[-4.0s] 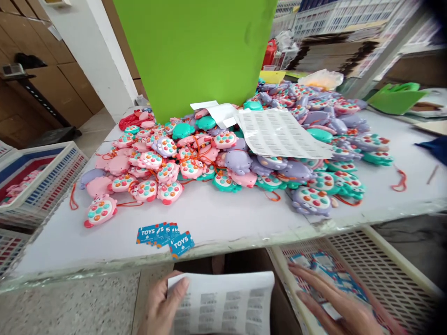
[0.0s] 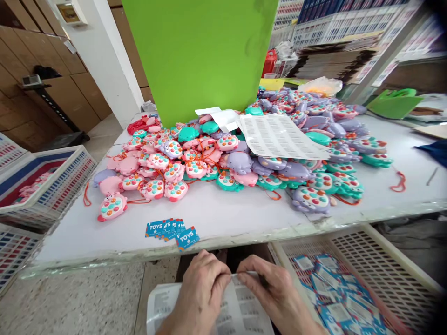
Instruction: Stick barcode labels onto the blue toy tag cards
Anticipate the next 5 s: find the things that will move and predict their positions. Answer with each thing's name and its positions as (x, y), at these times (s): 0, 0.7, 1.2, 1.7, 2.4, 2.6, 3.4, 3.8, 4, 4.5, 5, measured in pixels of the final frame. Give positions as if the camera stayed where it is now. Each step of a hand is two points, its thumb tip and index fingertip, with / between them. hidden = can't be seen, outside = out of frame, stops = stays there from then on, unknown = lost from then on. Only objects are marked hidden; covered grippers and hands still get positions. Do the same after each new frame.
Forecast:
white barcode label sheet: (227, 312) (231, 296) (235, 295) (228, 296) (211, 287) (207, 285) (198, 276) (207, 278) (204, 277) (207, 277) (212, 277)
blue TOYS tag card: (187, 238) (187, 238) (187, 238) (187, 238) (213, 231) (216, 232) (225, 238) (242, 228) stops
blue TOYS tag card: hidden hidden hidden hidden hidden hidden hidden hidden (189, 229) (186, 231) (203, 233)
left hand: (224, 276)/(231, 287) (217, 273)/(225, 284) (202, 270)/(201, 279) (207, 275)/(211, 279) unknown
right hand: (240, 271)/(240, 283) (244, 262)/(245, 274) (249, 262)/(254, 278) (222, 271)/(222, 286) (227, 246)/(214, 231) (212, 241)/(199, 227) (225, 245)/(213, 225) (204, 251)/(190, 229) (219, 251)/(204, 227) (225, 254)/(210, 232) (211, 256)/(196, 233)

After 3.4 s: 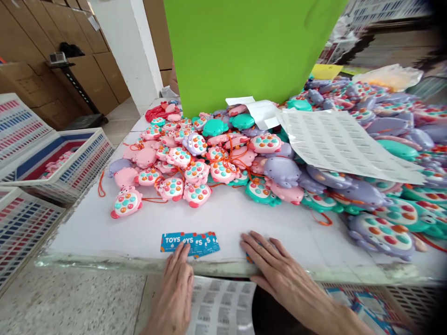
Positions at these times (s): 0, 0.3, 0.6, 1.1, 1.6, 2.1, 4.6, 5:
white barcode label sheet: (220, 307) (232, 315) (228, 310) (231, 310) (242, 320) (232, 312) outside outside
blue TOYS tag card: (250, 257) (271, 248) stops
blue TOYS tag card: (212, 242) (212, 242) hidden hidden hidden (234, 251) (251, 251) (251, 251)
blue TOYS tag card: hidden hidden (210, 243) (206, 245) (225, 250) stops
left hand: (189, 276)/(196, 277) (206, 285)/(220, 271) (196, 285)/(212, 268) (199, 283)/(211, 276) (210, 290)/(226, 272) (205, 281)/(217, 272) (221, 287)/(211, 307) (268, 301)/(266, 316)
right hand: (253, 271)/(241, 244) (227, 274)/(213, 245) (245, 275)/(231, 246) (253, 282)/(237, 253) (237, 284)/(221, 252) (252, 284)/(237, 262) (290, 308)/(274, 296) (308, 313)/(294, 303)

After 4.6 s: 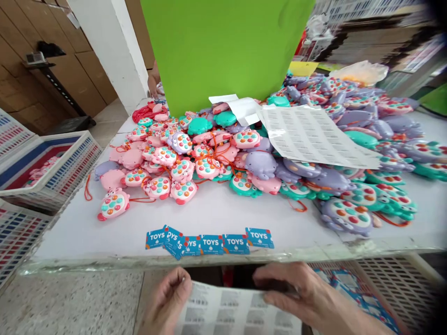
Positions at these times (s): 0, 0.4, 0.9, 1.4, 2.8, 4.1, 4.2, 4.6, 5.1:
white barcode label sheet: (236, 314) (271, 319) (273, 325) (272, 318) (287, 300) (292, 291) stops
small white barcode sticker: hidden hidden hidden hidden (272, 256) (267, 238) stops
left hand: (201, 275)/(193, 294) (243, 282)/(244, 297) (243, 281)/(244, 297) (247, 273)/(246, 290) (250, 275)/(259, 260) (254, 265)/(262, 274) stops
right hand: (263, 287)/(252, 278) (278, 289)/(268, 283) (258, 287)/(253, 294) (268, 289)/(256, 288) (283, 249)/(273, 249) (272, 230)/(273, 238) stops

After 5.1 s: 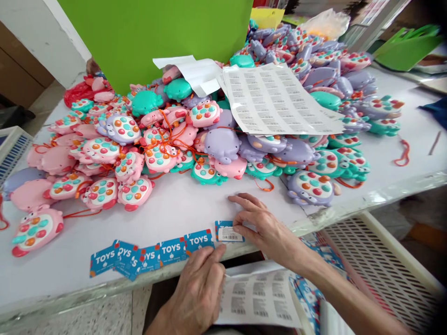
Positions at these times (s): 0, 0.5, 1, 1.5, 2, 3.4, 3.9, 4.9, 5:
white barcode label sheet: (256, 297) (256, 297) (258, 296) (258, 296) (259, 304) outside outside outside outside
left hand: (217, 273)/(226, 279) (217, 273)/(226, 281) (215, 269)/(227, 276) (212, 269)/(228, 274) (215, 269)/(229, 271) (193, 331)/(192, 327) (207, 309)/outside (188, 286)/(192, 303) (185, 289)/(188, 314)
right hand: (236, 223)/(236, 233) (236, 223)/(237, 234) (235, 222)/(237, 234) (230, 221)/(230, 201) (236, 221)/(233, 200) (233, 310)/(229, 328) (224, 302)/(228, 317) (236, 318)/(224, 316) (234, 298)/(227, 302)

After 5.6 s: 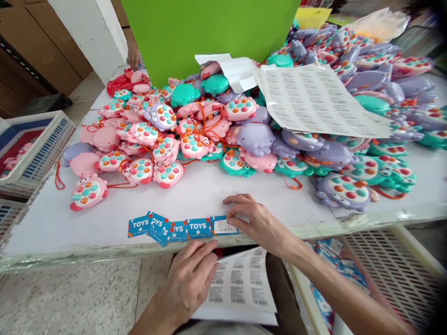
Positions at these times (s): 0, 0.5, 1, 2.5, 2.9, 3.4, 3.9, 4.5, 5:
white barcode label sheet: (236, 287) (236, 284) (237, 284) (234, 279) (232, 291) (230, 289) (197, 293) (222, 306) (238, 313)
blue TOYS tag card: (199, 228) (199, 228) (199, 228) (199, 228) (199, 228) (199, 228) (198, 231) (219, 228) (219, 228)
small white barcode sticker: (226, 227) (225, 227) (225, 228) (223, 225) (216, 230) hidden hidden hidden hidden
left hand: (215, 261)/(222, 261) (214, 261)/(221, 262) (215, 260)/(221, 260) (213, 255)/(218, 265) (209, 260)/(216, 266) (198, 275)/(207, 278) (176, 265)/(181, 275) (187, 265)/(187, 277) (222, 265)/(229, 285)
right hand: (229, 217)/(227, 225) (229, 217)/(227, 226) (229, 218)/(228, 227) (233, 214)/(233, 193) (223, 241)/(212, 222) (326, 287)/(308, 259) (216, 251)/(199, 241) (242, 269)/(238, 281) (245, 269)/(232, 272)

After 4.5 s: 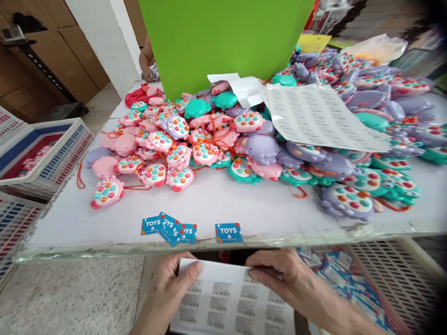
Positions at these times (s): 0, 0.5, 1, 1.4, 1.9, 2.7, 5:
white barcode label sheet: (230, 301) (246, 309) (245, 310) (242, 306) (242, 294) (239, 291) (190, 295)
small white barcode sticker: hidden hidden hidden (256, 248) (231, 234) (231, 235) hidden
left hand: (198, 261)/(197, 273) (230, 264)/(237, 283) (232, 262)/(234, 284) (224, 268)/(229, 287) (218, 275)/(228, 271) (217, 273)/(228, 269) (165, 283)/(177, 285)
right hand: (249, 268)/(246, 280) (253, 268)/(240, 271) (266, 273)/(251, 266) (265, 243)/(262, 252) (234, 225)/(233, 233) (232, 226)/(232, 234) (251, 267)/(226, 249)

